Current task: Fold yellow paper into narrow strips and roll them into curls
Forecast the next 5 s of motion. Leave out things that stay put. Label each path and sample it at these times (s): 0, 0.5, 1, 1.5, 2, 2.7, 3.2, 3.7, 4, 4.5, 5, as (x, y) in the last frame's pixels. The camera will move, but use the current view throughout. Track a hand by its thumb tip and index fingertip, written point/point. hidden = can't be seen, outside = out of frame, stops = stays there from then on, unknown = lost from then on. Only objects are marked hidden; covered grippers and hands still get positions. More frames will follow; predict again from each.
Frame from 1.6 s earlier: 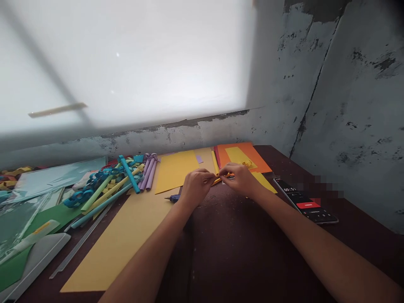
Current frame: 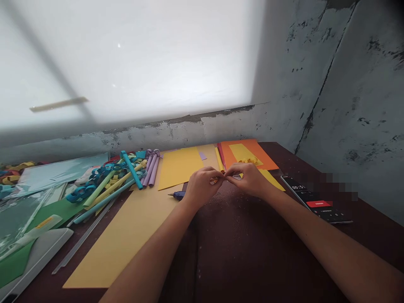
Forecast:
left hand: (223, 178)/(226, 178) (222, 178)/(225, 179) (221, 179)/(225, 180) (220, 180)/(224, 181) (221, 180)/(225, 181) (220, 180)/(223, 181) (219, 181)/(222, 183) (219, 183)/(222, 184) (218, 183)/(221, 184) (218, 183)/(221, 184) (213, 178)/(215, 180)

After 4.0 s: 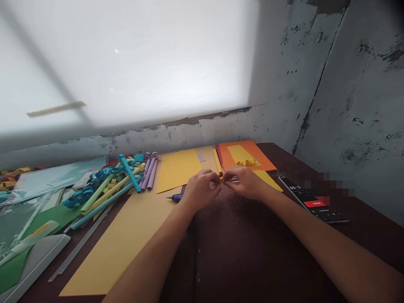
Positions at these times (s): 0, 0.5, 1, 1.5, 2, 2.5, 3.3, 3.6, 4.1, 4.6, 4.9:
folded yellow paper strip: (221, 179) (221, 180) (220, 177) (221, 176) (223, 176) (231, 167) (223, 169) (223, 172) (224, 174) (218, 174) (218, 174)
left hand: (217, 185)/(219, 186) (216, 185)/(219, 186) (212, 180)/(213, 182) (212, 179)/(215, 182) (215, 183)/(215, 182) (217, 188)/(221, 189) (210, 173)/(213, 171) (211, 175)/(213, 171) (216, 174)/(214, 170) (214, 169)/(211, 166) (219, 170)/(218, 174)
right hand: (226, 182)/(223, 185) (228, 183)/(224, 184) (230, 176)/(227, 177) (232, 173)/(229, 176) (236, 172)/(233, 175) (244, 166)/(242, 166) (239, 173)/(236, 173) (238, 173)/(232, 167) (236, 176)/(231, 177) (223, 180)/(224, 185) (220, 178)/(220, 185)

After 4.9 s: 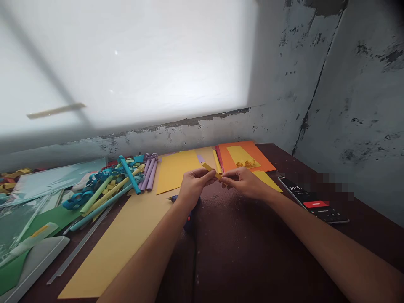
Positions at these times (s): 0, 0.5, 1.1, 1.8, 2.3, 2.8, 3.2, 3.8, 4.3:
folded yellow paper strip: (217, 175) (217, 175) (218, 175) (220, 175) (225, 171) (221, 177) (225, 183) (222, 182) (217, 175)
left hand: (218, 171)/(217, 175) (219, 173)/(218, 176) (218, 171)/(218, 175) (222, 172)/(221, 177) (212, 167)/(209, 166) (218, 170)/(218, 174) (221, 174)/(222, 180) (217, 169)/(216, 174) (216, 170)/(215, 178)

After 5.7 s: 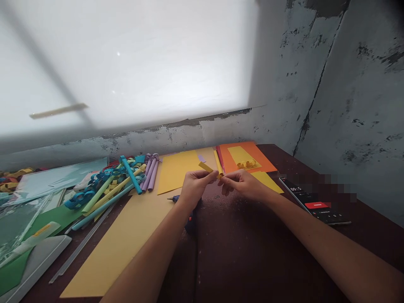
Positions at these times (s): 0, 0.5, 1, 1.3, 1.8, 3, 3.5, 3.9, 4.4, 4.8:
folded yellow paper strip: (217, 174) (216, 176) (220, 179) (221, 184) (219, 180) (215, 176) (216, 176) (216, 176) (224, 177) (223, 179)
left hand: (219, 171)/(218, 176) (217, 169)/(216, 177) (217, 170)/(217, 176) (219, 171)/(216, 177) (218, 171)/(217, 175) (218, 171)/(215, 178) (220, 174)/(217, 178) (215, 169)/(212, 174) (222, 180)/(221, 182) (223, 182)/(224, 183)
right hand: (219, 178)/(219, 189) (218, 180)/(220, 192) (218, 181)/(219, 192) (217, 182)/(219, 193) (218, 182)/(220, 194) (219, 182)/(219, 191) (219, 180)/(220, 189) (220, 181)/(223, 188) (229, 175)/(228, 180) (225, 180)/(223, 181)

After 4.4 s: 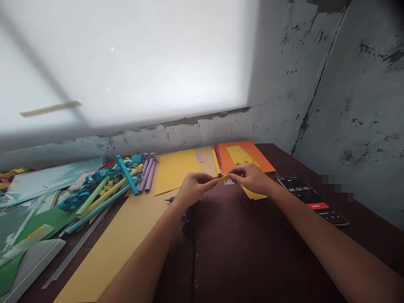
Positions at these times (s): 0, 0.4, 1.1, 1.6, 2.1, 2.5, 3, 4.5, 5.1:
right hand: (228, 176)/(227, 181) (223, 181)/(221, 182) (222, 183)/(220, 182) (221, 182)/(218, 183) (226, 181)/(222, 182) (226, 179)/(224, 180) (224, 183)/(223, 183) (230, 181)/(227, 182) (228, 180)/(226, 183)

